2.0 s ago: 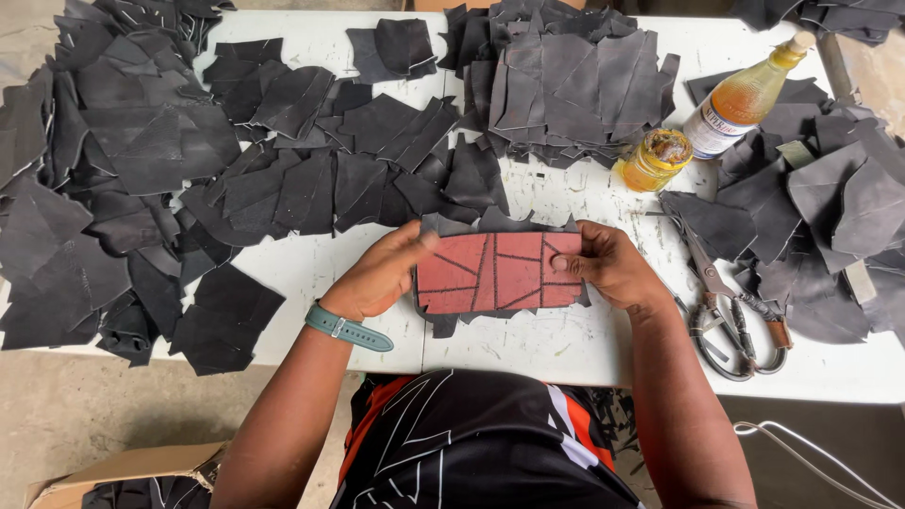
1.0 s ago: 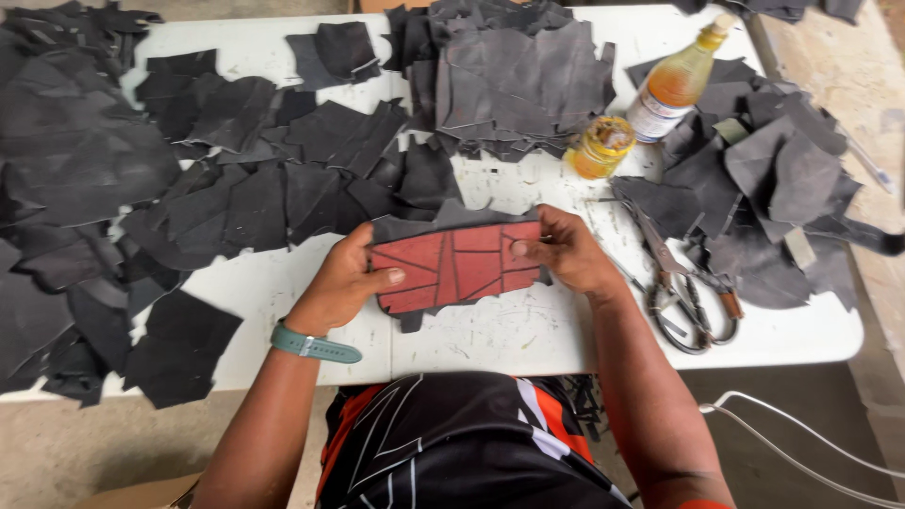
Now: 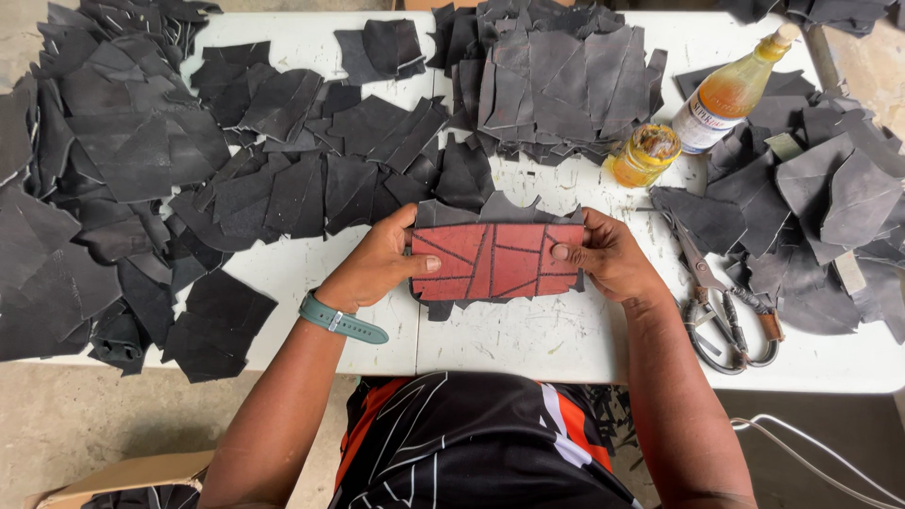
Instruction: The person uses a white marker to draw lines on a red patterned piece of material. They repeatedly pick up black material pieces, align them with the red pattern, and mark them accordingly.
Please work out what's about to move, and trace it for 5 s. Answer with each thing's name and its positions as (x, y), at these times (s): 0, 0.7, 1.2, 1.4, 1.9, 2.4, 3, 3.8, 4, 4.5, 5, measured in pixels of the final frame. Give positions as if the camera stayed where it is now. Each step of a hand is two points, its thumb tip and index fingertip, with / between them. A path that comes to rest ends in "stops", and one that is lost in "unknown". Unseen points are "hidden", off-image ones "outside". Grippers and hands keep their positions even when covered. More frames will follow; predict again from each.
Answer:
red patterned template: (496, 262) (496, 261) (500, 260) (496, 259) (507, 255) (500, 256) (499, 257) (610, 280) (640, 272) stops
black leather patchwork piece: (496, 213) (495, 214) (497, 213) (493, 212) (493, 208) (491, 210) (495, 213) (470, 278) (474, 280) (474, 288) (479, 287)
left hand: (440, 265)/(449, 224) (440, 264)/(447, 226) (440, 261)/(446, 227) (436, 258)/(440, 228) (438, 256)/(445, 221) (438, 259)/(444, 222) (441, 263)/(445, 228) (437, 273)/(442, 249) (449, 277)/(450, 245) (457, 279)/(458, 251) (462, 276)/(464, 258)
right hand: (558, 251)/(557, 231) (559, 250)/(559, 228) (558, 252)/(560, 232) (556, 251)/(555, 235) (556, 246)/(552, 226) (551, 244)/(549, 224) (550, 245)/(550, 224) (645, 276)/(657, 255) (580, 267)/(612, 208) (488, 279)/(489, 231) (485, 280)/(503, 261)

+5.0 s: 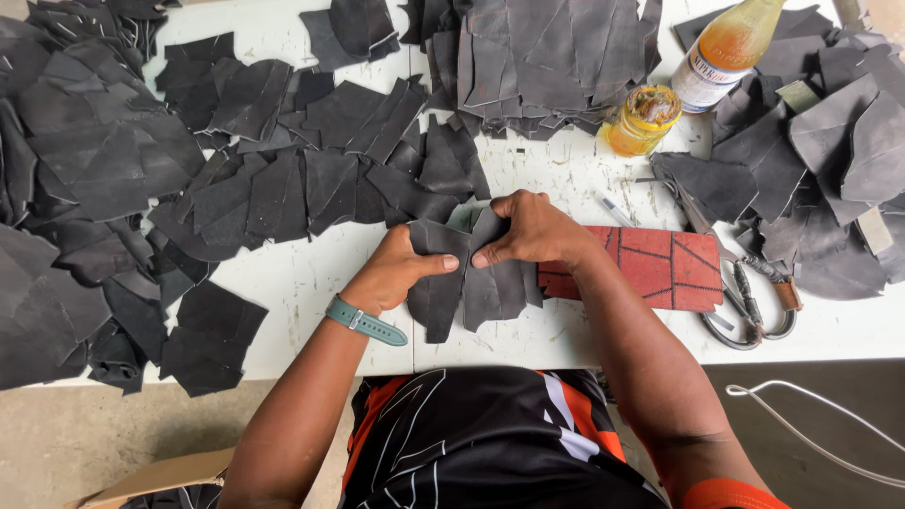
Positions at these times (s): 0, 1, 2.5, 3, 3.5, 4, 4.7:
black leather patchwork piece: (474, 270) (476, 270) (483, 270) (484, 264) (485, 266) (482, 260) (462, 210)
left hand: (454, 260)/(457, 239) (460, 259)/(458, 234) (467, 243)/(464, 221) (475, 237)/(469, 220) (473, 231)/(474, 223) (465, 257)/(468, 233) (450, 242)/(453, 221)
right hand: (479, 263)/(498, 240) (487, 263)/(506, 249) (490, 254)/(496, 249) (487, 246)/(497, 240) (486, 238)/(484, 237) (487, 221)/(498, 202) (497, 255)/(481, 254)

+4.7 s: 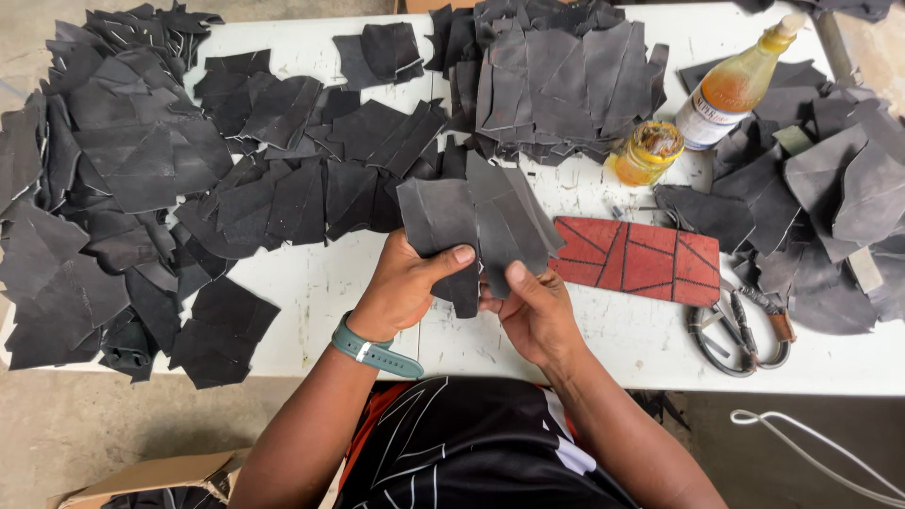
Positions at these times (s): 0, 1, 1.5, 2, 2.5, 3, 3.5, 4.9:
black leather patchwork piece: (478, 226) (512, 201) (543, 182) (509, 207) (507, 205) (522, 204) (513, 211) (519, 213)
left hand: (466, 254)/(470, 235) (480, 240)/(482, 227) (492, 255)/(495, 217) (476, 261)/(482, 209) (479, 250)/(481, 218) (486, 253)/(486, 220) (482, 282)/(478, 218) (486, 254)/(490, 228)
right hand: (509, 271)/(493, 269) (504, 244)/(511, 222) (525, 238)/(528, 212) (517, 258)/(515, 246) (514, 255)/(512, 236) (505, 258)/(508, 248) (509, 277)/(509, 257) (507, 268)/(514, 243)

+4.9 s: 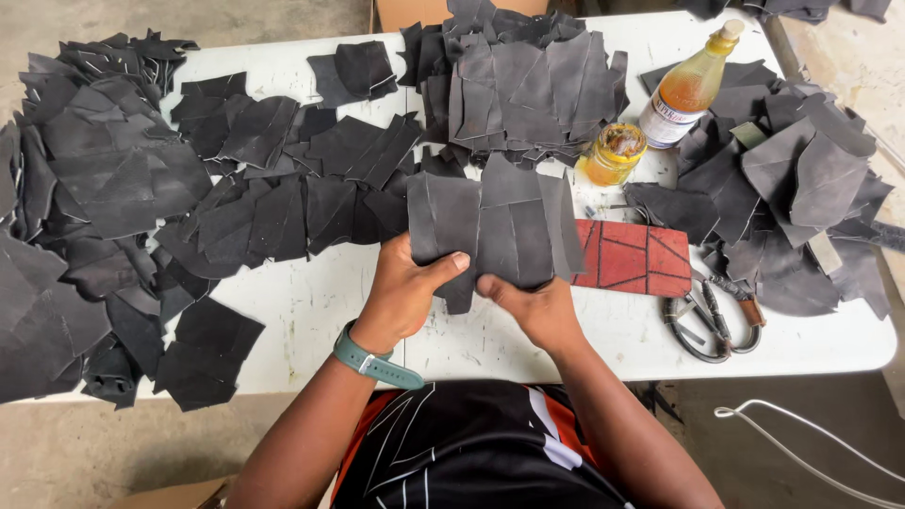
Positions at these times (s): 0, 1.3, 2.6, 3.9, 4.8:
red patterned template: (615, 256) (615, 256) (615, 256) (628, 238) (493, 295)
black leather patchwork piece: (493, 228) (467, 273) (477, 305) (474, 292) (479, 258)
left hand: (464, 269)/(467, 244) (433, 252)/(436, 232) (446, 321)/(449, 277) (408, 285)/(414, 250) (416, 292)/(415, 264)
right hand: (485, 281)/(491, 257) (514, 385)/(500, 356) (477, 288)/(471, 292) (643, 289)/(653, 205) (615, 241)/(615, 229)

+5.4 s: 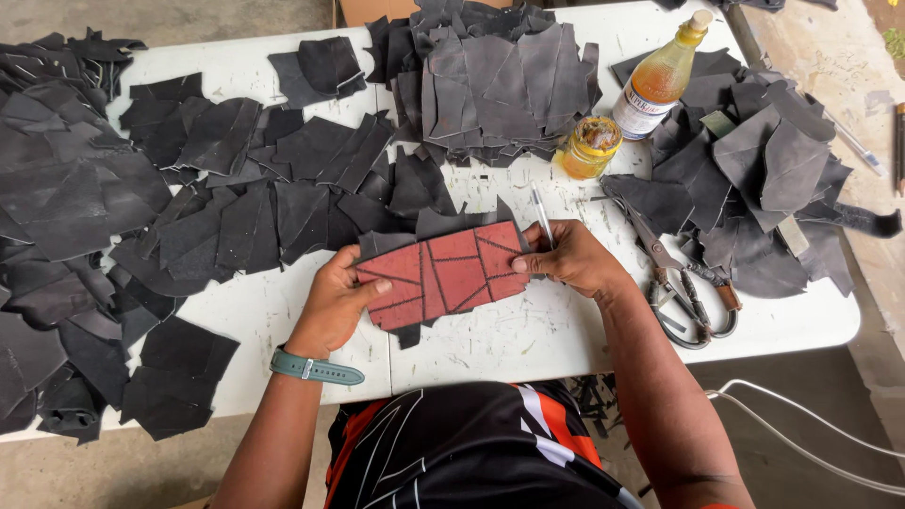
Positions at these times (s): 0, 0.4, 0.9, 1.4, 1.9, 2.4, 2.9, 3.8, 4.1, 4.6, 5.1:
red patterned template: (444, 274) (442, 270) (443, 270) (458, 258) stops
black leather patchwork piece: (436, 226) (433, 223) (435, 225) (452, 209) (455, 206) (453, 207) (453, 208) (461, 202) (460, 204) (453, 207) (455, 211)
white marker pen: (543, 219) (540, 224) (535, 226) (556, 208) (560, 217) (555, 216) (551, 215) (559, 211) stops
left hand: (388, 283)/(385, 250) (381, 276)/(380, 253) (375, 272)/(380, 250) (397, 271)/(390, 243) (400, 257)/(399, 230) (394, 257)/(392, 232) (393, 256)/(389, 232) (406, 256)/(394, 229) (401, 256)/(390, 232) stops
right hand: (513, 269)/(516, 254) (513, 257)/(515, 257) (507, 263)/(511, 260) (527, 253)/(526, 249) (533, 249)/(538, 248) (527, 259)/(529, 250) (525, 259)/(525, 250) (534, 257)/(534, 249) (533, 259)/(532, 249) (526, 259)/(536, 253) (531, 259)/(541, 254)

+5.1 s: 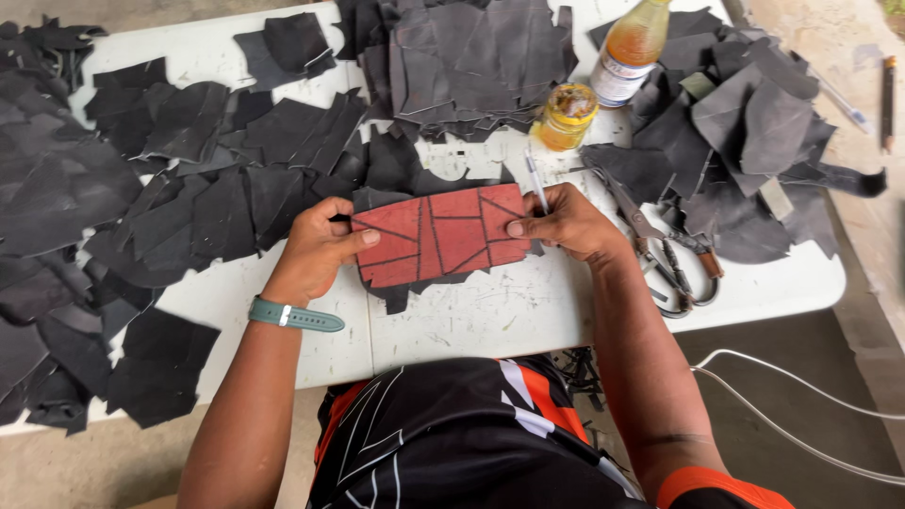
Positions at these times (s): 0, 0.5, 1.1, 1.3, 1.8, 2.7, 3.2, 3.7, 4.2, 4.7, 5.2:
red patterned template: (441, 235) (446, 236) (438, 232) (436, 232) (438, 233) (440, 231) (446, 228) (450, 245) (461, 262) (462, 257) (482, 245)
black leather patchwork piece: (431, 187) (431, 185) (426, 185) (426, 181) (429, 182) (431, 176) (437, 175) (436, 198) (451, 219) stops
white marker pen: (539, 188) (538, 188) (535, 181) (535, 181) (538, 189) (538, 180) (541, 181) (549, 196) (540, 218) (620, 124) (379, 224)
left hand: (373, 234)/(366, 214) (377, 239)/(364, 217) (367, 229)/(359, 204) (370, 232)/(363, 212) (372, 236)/(360, 215) (371, 230)/(364, 210) (378, 234)/(364, 209) (380, 242)/(360, 207) (403, 268)/(379, 232) (450, 286)/(472, 259) (518, 317)/(483, 263)
right hand: (512, 232)/(522, 226) (514, 233)/(518, 227) (509, 227)/(526, 225) (507, 230)/(519, 225) (512, 231)/(508, 218) (513, 224)/(515, 216) (515, 224)/(515, 215) (518, 240)/(517, 225) (517, 264)/(558, 211) (574, 156)/(564, 152) (374, 266)/(378, 254)

